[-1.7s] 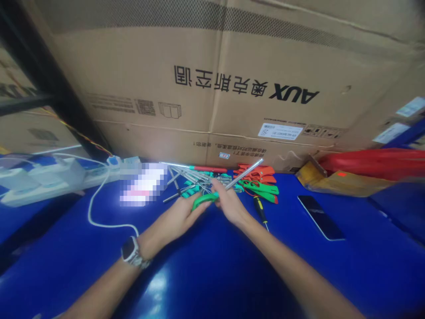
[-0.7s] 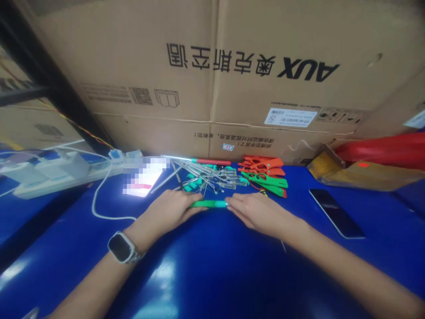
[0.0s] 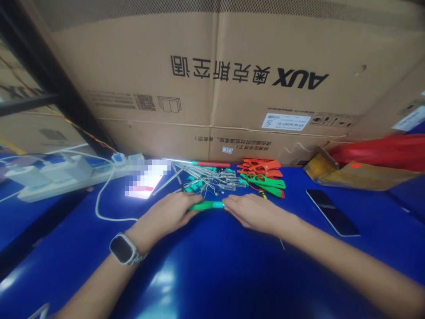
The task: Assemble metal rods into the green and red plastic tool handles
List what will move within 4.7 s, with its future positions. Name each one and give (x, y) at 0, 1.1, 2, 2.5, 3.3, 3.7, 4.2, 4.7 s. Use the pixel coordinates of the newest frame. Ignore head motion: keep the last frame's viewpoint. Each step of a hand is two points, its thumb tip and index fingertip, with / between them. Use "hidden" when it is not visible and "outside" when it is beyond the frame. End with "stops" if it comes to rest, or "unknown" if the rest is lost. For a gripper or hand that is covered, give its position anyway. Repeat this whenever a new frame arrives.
green plastic handle with metal rod: (217, 205) (209, 202) (211, 202) (218, 187) (213, 192) (207, 190) (196, 213) (211, 212)
black and yellow screwdriver: (281, 243) (281, 243) (281, 243) (281, 243) (281, 243) (281, 243) (281, 243) (274, 212)
left hand: (202, 210)/(202, 210) (198, 209)/(195, 206) (192, 207)/(194, 205) (201, 204)/(202, 199) (212, 198)/(214, 206) (227, 211)/(217, 217) (220, 228)/(222, 223) (236, 220)/(237, 211)
right hand: (228, 209)/(228, 209) (218, 204)/(221, 201) (220, 203)/(221, 199) (208, 202)/(220, 214) (213, 191)/(220, 207) (217, 194)/(223, 206) (218, 210)/(216, 216) (264, 199)/(271, 198)

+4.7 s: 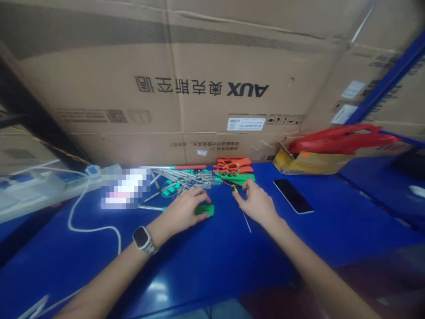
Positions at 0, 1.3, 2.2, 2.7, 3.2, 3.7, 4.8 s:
green plastic handle with metal rod: (186, 210) (175, 213) (175, 213) (175, 213) (174, 213) (171, 214) (168, 214)
black and yellow screwdriver: (239, 201) (201, 167) (211, 173) (210, 173) (214, 172) (209, 176) (201, 177)
left hand: (210, 214)/(210, 206) (187, 192)/(188, 192) (193, 196)/(190, 175) (194, 197)/(192, 175) (205, 214)/(204, 201) (202, 211)/(201, 203) (204, 196)/(207, 195)
right hand: (235, 192)/(241, 191) (194, 168)/(198, 169) (204, 175)/(209, 177) (202, 175)/(207, 178) (206, 176)/(211, 175) (200, 182)/(206, 180) (199, 184)/(199, 183)

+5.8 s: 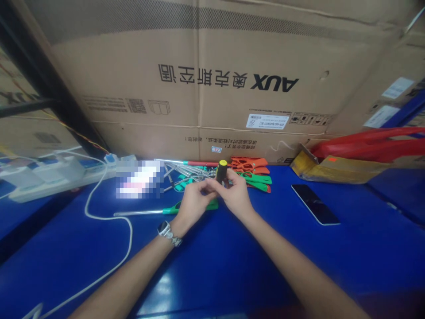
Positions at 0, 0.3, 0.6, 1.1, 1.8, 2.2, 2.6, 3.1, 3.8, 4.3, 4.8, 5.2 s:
green plastic handle with metal rod: (178, 209) (179, 209) (177, 209) (175, 209) (178, 207) (177, 208) (178, 207) (177, 208) (180, 207) (175, 207) (196, 183) (192, 155)
black and yellow screwdriver: (221, 175) (216, 174) (221, 175) (220, 176) (222, 173) (220, 174) (224, 175) (221, 175) (233, 211) stops
left hand: (220, 191)/(219, 192) (219, 194)/(222, 199) (220, 191)/(216, 192) (218, 196)/(223, 194) (215, 211)/(213, 202) (215, 210)/(213, 202) (216, 211)/(213, 204) (216, 210)/(212, 203) (209, 215)/(210, 198) (155, 208)/(168, 206) (188, 183)/(194, 180) (182, 154)/(191, 153)
right hand: (210, 181)/(215, 183) (217, 185)/(213, 181) (214, 183)/(226, 185) (213, 185)/(221, 185) (212, 182)/(217, 182) (218, 179)/(214, 179) (210, 182)/(222, 182) (210, 184)/(219, 186) (230, 210)/(239, 216) (190, 215)/(193, 204) (215, 190)/(208, 177) (209, 160)/(205, 158)

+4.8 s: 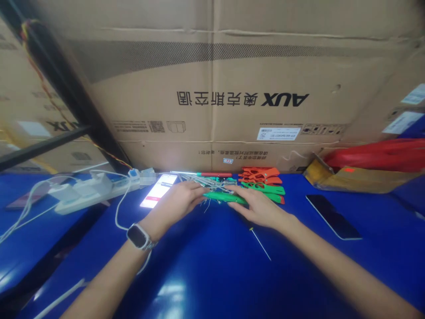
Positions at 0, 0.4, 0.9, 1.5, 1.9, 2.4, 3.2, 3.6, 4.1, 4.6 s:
green plastic handle with metal rod: (212, 196) (205, 167) (204, 171) (210, 171) stops
red plastic handle half: hidden hidden hidden hidden hidden (270, 173) (237, 198) (217, 220) stops
left hand: (206, 197)/(210, 193) (196, 167)/(205, 165) (194, 172)/(200, 167) (236, 190)/(238, 189) (255, 190)/(258, 185) (251, 175)/(254, 175) (213, 193)/(211, 199) (204, 205)/(205, 207) (196, 192)/(199, 190) (196, 194)/(199, 195)
right hand: (231, 203)/(223, 191) (222, 171)/(218, 169) (221, 174)/(217, 168) (258, 193)/(252, 190) (269, 195)/(266, 183) (276, 187)/(268, 177) (235, 205)/(233, 196) (222, 222)/(221, 214) (223, 195)/(222, 193) (213, 181)/(213, 185)

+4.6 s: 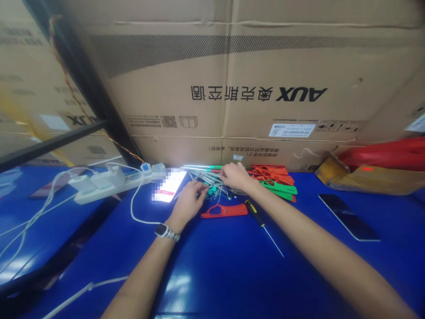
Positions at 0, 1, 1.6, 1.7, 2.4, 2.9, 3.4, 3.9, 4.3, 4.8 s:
silver metal rod: hidden (204, 182) (197, 180) (197, 180) (195, 184) (207, 187) (208, 186) (210, 185) (212, 185) (214, 188)
left hand: (207, 189)/(210, 190) (216, 178)/(219, 178) (209, 175)/(207, 175) (208, 174)/(205, 175) (211, 177)/(206, 185) (220, 186)/(217, 188) (220, 186)/(217, 188) (223, 187)/(220, 186) (222, 188)/(222, 182) (225, 193)/(226, 190)
right hand: (223, 177)/(223, 180) (224, 177)/(223, 181) (226, 202)/(225, 196) (228, 196)/(226, 198) (225, 202)/(225, 190) (230, 195)/(229, 192) (228, 200)/(226, 197) (227, 201)/(226, 200) (230, 200)/(227, 199) (228, 206)/(231, 206)

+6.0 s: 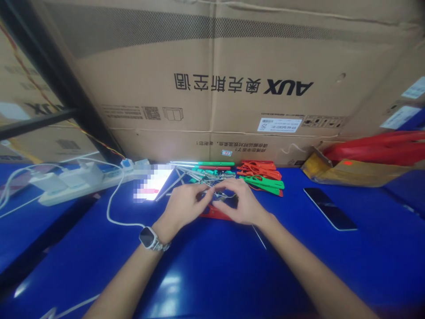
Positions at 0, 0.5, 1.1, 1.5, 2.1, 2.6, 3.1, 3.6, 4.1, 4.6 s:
red plastic handle half: hidden hidden hidden (259, 171) (263, 167) (215, 195) (212, 208) (210, 204) stops
left hand: (214, 190)/(204, 203) (202, 185)/(193, 198) (209, 196)/(207, 200) (232, 185)/(232, 184) (255, 170)/(258, 163) (208, 200)/(210, 191) (186, 203)/(195, 201) (192, 190)/(201, 185) (195, 181)/(202, 175) (195, 183)/(200, 182)
right hand: (216, 203)/(214, 192) (218, 200)/(217, 197) (227, 198)/(222, 193) (269, 176)/(265, 173) (267, 173)/(264, 163) (220, 199)/(216, 190) (220, 212)/(218, 207) (224, 199)/(218, 197) (214, 195)/(214, 196) (217, 193)/(217, 195)

